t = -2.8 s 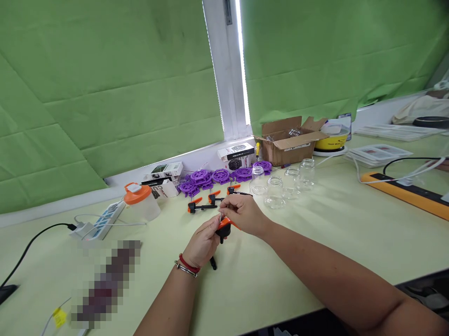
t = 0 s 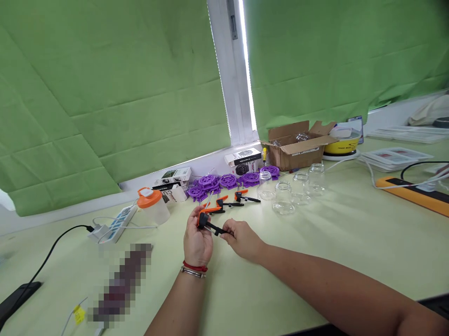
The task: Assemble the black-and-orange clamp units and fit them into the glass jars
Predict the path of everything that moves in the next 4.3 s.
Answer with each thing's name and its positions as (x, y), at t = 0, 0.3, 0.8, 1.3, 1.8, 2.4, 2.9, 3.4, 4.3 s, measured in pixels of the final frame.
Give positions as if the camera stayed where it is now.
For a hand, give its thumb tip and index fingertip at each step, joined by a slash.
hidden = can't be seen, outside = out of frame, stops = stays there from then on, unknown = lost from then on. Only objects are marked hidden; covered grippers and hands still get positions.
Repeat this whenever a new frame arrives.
black plastic stem: (222, 231) (219, 235) (221, 232) (225, 223) (227, 221) (228, 219) (225, 220) (230, 225) (227, 225)
left hand: (197, 217)/(198, 209) (195, 217)/(201, 213) (198, 214)/(205, 208) (205, 216)/(206, 206) (216, 220)/(209, 208) (215, 219)/(207, 207) (213, 217)/(205, 204) (216, 221)/(210, 208) (215, 217)/(209, 217)
right hand: (224, 235)/(224, 236) (221, 240)/(221, 241) (223, 235)/(223, 237) (228, 226)/(226, 226) (229, 223)/(227, 224) (230, 222)/(228, 224) (229, 222)/(228, 227) (226, 223)/(231, 230) (226, 230)/(231, 237)

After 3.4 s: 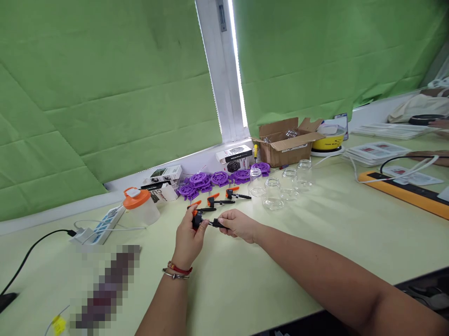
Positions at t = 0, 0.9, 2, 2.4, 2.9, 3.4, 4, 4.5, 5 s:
black-and-orange clamp head: (196, 220) (196, 221) (194, 221) (196, 221) (200, 218) (208, 219) (213, 222) (214, 222) (208, 222)
black plastic stem: (219, 224) (216, 223) (218, 221) (218, 221) (218, 221) (219, 226) (221, 234) stops
left hand: (206, 219)/(199, 207) (204, 216)/(199, 216) (204, 217)/(197, 211) (204, 217)/(198, 210) (215, 226)/(199, 210) (232, 238)/(208, 213) (226, 240)/(215, 216) (227, 242)/(216, 218) (228, 237)/(208, 215)
right hand: (216, 222)/(221, 228) (215, 229)/(221, 235) (217, 226)/(217, 230) (217, 226)/(217, 229) (214, 226)/(219, 228) (214, 229)/(220, 231) (214, 236)/(224, 234) (216, 238)/(224, 235) (225, 212)/(225, 215)

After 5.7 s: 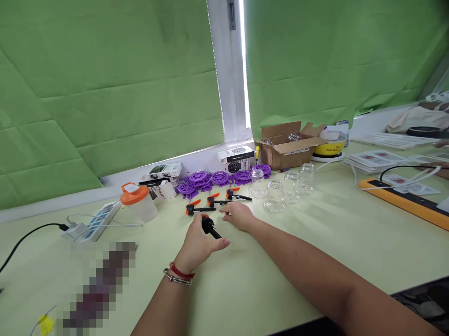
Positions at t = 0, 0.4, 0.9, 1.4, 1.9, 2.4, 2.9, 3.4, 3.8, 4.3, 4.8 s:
black-and-orange clamp head: (207, 224) (206, 224) (208, 227) (211, 232) (213, 234) (214, 235) (215, 236) (213, 234) (209, 231) stops
black plastic stem: (215, 233) (214, 234) (215, 236) (218, 241) (219, 244) (220, 246) (221, 248) (219, 245) (216, 241) stops
left hand: (229, 239)/(210, 219) (227, 239)/(210, 219) (227, 246)/(214, 223) (229, 253)/(218, 229) (229, 257)/(219, 232) (231, 261)/(221, 234) (233, 263)/(221, 234) (231, 259)/(219, 232) (229, 251)/(214, 227) stops
right hand: (223, 218)/(220, 214) (222, 219)/(221, 220) (220, 232)/(219, 231) (225, 236)/(222, 236) (225, 241)/(223, 240) (226, 242)/(226, 242) (226, 243)/(226, 242) (223, 241)/(230, 239) (226, 241)/(224, 235) (227, 246)/(222, 238) (229, 247)/(221, 237)

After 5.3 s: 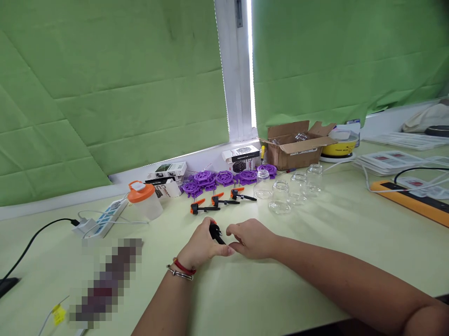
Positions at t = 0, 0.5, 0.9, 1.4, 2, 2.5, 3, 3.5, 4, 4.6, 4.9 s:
black-and-orange clamp head: (214, 230) (214, 230) (215, 230) (212, 220) (207, 217) (174, 214) stops
black plastic stem: (220, 240) (220, 241) (222, 243) (221, 233) (222, 223) (188, 217) stops
left hand: (232, 251)/(219, 228) (232, 251)/(219, 229) (233, 253)/(218, 227) (233, 248)/(216, 212) (212, 215)/(207, 211) (178, 211)/(174, 209) (179, 207)/(168, 201) (223, 219)/(219, 203) (227, 230)/(228, 222) (237, 234)/(230, 216) (238, 234)/(230, 216)
right hand: (233, 246)/(224, 234) (232, 246)/(225, 235) (220, 239)/(233, 253) (225, 239)/(233, 246) (226, 228)/(230, 226) (229, 234)/(227, 225) (228, 236)/(228, 227) (232, 234)/(234, 229) (238, 227)/(240, 224) (235, 231)/(236, 209) unknown

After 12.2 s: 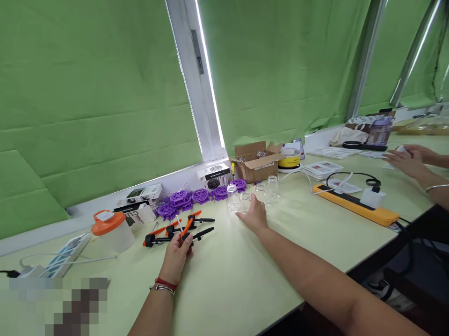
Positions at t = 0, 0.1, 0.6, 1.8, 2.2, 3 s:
black-and-orange clamp unit: (186, 238) (186, 236) (182, 235) (196, 235) stops
clear glass jar: (246, 204) (244, 205) (231, 210) (221, 228) stops
left hand: (193, 234)/(191, 237) (192, 234)/(190, 237) (186, 230)/(187, 234) (200, 235)/(199, 237) stops
right hand: (239, 212)/(251, 194) (238, 214)/(249, 196) (237, 223)/(234, 203) (230, 245)/(217, 223) (227, 247)/(218, 217) (223, 229)/(223, 218)

